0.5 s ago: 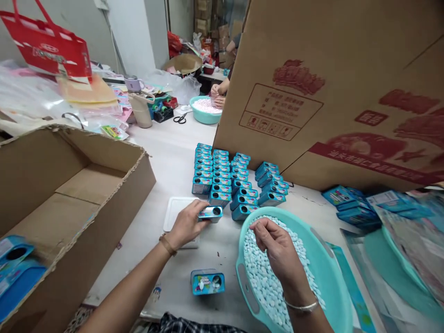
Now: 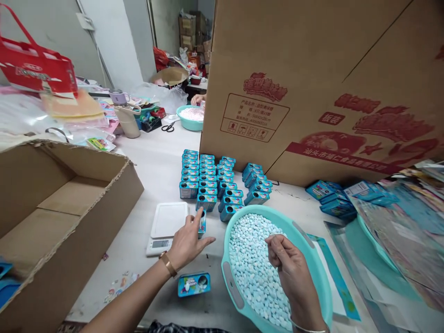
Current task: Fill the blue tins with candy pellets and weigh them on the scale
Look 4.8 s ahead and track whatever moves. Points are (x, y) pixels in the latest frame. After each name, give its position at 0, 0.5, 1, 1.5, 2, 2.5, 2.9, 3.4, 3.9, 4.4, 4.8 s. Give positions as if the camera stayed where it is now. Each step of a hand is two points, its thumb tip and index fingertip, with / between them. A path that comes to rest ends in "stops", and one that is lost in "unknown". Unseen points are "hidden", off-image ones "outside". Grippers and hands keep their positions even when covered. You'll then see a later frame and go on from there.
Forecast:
blue candy tin: (201, 223) (208, 208) stops
blue candy tin: (194, 284) (194, 284) (195, 284) (166, 239) (166, 215) (166, 215) (167, 215) (172, 213) (167, 214) stops
handful of candy pellets: hidden hidden hidden hidden (276, 254) (284, 260) (255, 228) (177, 196) (194, 189) (268, 220) (267, 226)
left hand: (211, 233)/(200, 207) (215, 210)/(198, 206) (195, 298)/(196, 267) (171, 245)/(168, 231) (160, 225)/(149, 199) (143, 229)/(134, 208) (166, 224)/(163, 201) (176, 217)/(174, 205) (168, 219)/(163, 200) (141, 219)/(143, 208) (157, 215)/(158, 209)
right hand: (273, 238)/(267, 243) (280, 244)/(274, 250) (269, 245)/(264, 247) (237, 253)/(235, 245) (276, 239)/(270, 237) (287, 251)/(285, 245) (254, 215)/(256, 219) (181, 179)/(180, 186) (195, 183)/(195, 186) (262, 217)/(270, 217) (262, 220)/(268, 222)

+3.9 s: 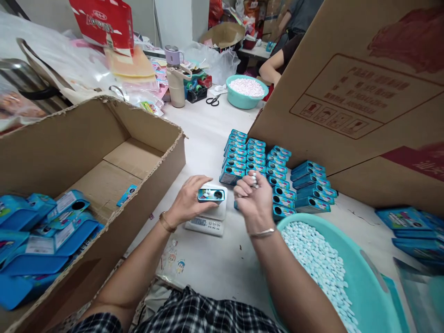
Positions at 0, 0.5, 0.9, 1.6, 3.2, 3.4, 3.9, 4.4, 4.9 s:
blue candy tin: (211, 195) (211, 197) (211, 197) (211, 197) (211, 197) (211, 197) (211, 197) (268, 227) (269, 223)
handful of candy pellets: (254, 179) (354, 247) (347, 252) (354, 265) hidden (372, 290) hidden hidden hidden
left hand: (216, 203)/(213, 182) (192, 197)/(194, 186) (206, 196)/(206, 190) (209, 191)/(207, 194) (217, 194)/(219, 195) (259, 221)/(263, 222) (215, 209)/(194, 182) (255, 229)/(266, 213) (260, 226)/(263, 210)
right hand: (254, 172)/(257, 176) (345, 241)/(357, 244) (339, 242)/(349, 248) (345, 254)/(356, 260) unknown

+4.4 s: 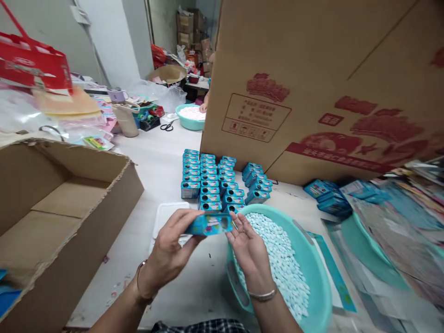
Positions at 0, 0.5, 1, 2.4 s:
blue candy tin: (210, 225) (215, 222) (167, 215) (167, 214)
left hand: (201, 230)/(205, 213) (209, 227)/(210, 212) (164, 221)/(160, 207) (137, 241)/(134, 229)
right hand: (242, 218)/(240, 214) (249, 222)/(249, 217) (231, 220)/(232, 214) unknown

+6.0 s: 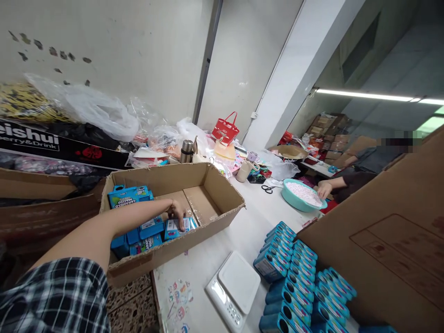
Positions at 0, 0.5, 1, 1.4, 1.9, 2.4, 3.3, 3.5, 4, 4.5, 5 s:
blue candy tin: (187, 224) (193, 218) outside outside outside outside outside outside outside outside outside
blue candy tin: (173, 228) (176, 225) outside outside outside outside outside outside outside outside outside
left hand: (190, 223)/(188, 223) (191, 232)/(195, 217) outside outside outside outside outside outside outside outside outside

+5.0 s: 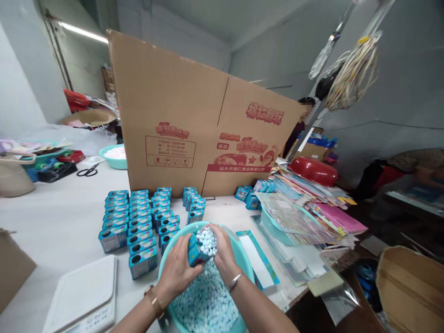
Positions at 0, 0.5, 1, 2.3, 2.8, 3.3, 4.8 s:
blue candy tin: (194, 244) (192, 244) (192, 245) (198, 246) (195, 241) (193, 245) (180, 261)
blue candy tin: (197, 256) (196, 256) (195, 258) (200, 259) (200, 254) (199, 258) (174, 289)
left hand: (199, 259)/(196, 233) (196, 263)/(196, 236) (196, 266)/(196, 239) (199, 269)/(197, 242) (200, 262)/(195, 237) (200, 264)/(194, 237) (180, 301)/(179, 253)
right hand: (210, 223)/(208, 227) (211, 225)/(209, 231) (205, 226)/(202, 230) (210, 229)/(209, 232) (207, 223)/(206, 228) (211, 223)/(208, 227) (210, 257)/(208, 248)

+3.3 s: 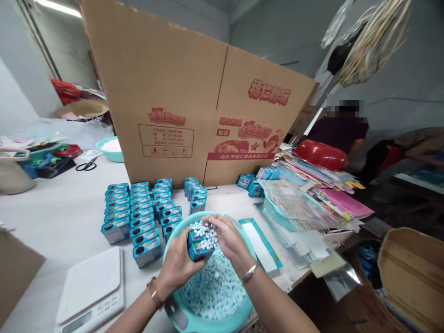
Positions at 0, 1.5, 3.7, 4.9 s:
blue candy tin: (194, 239) (180, 258) (68, 274) (81, 269)
blue candy tin: (201, 251) (176, 284) outside outside
left hand: (202, 257)/(195, 231) (182, 297)/(179, 249) outside/(17, 307) (94, 266)/(90, 255)
right hand: (211, 217)/(208, 220) (212, 250)/(210, 240) (182, 217)/(184, 223) (84, 230)/(86, 239)

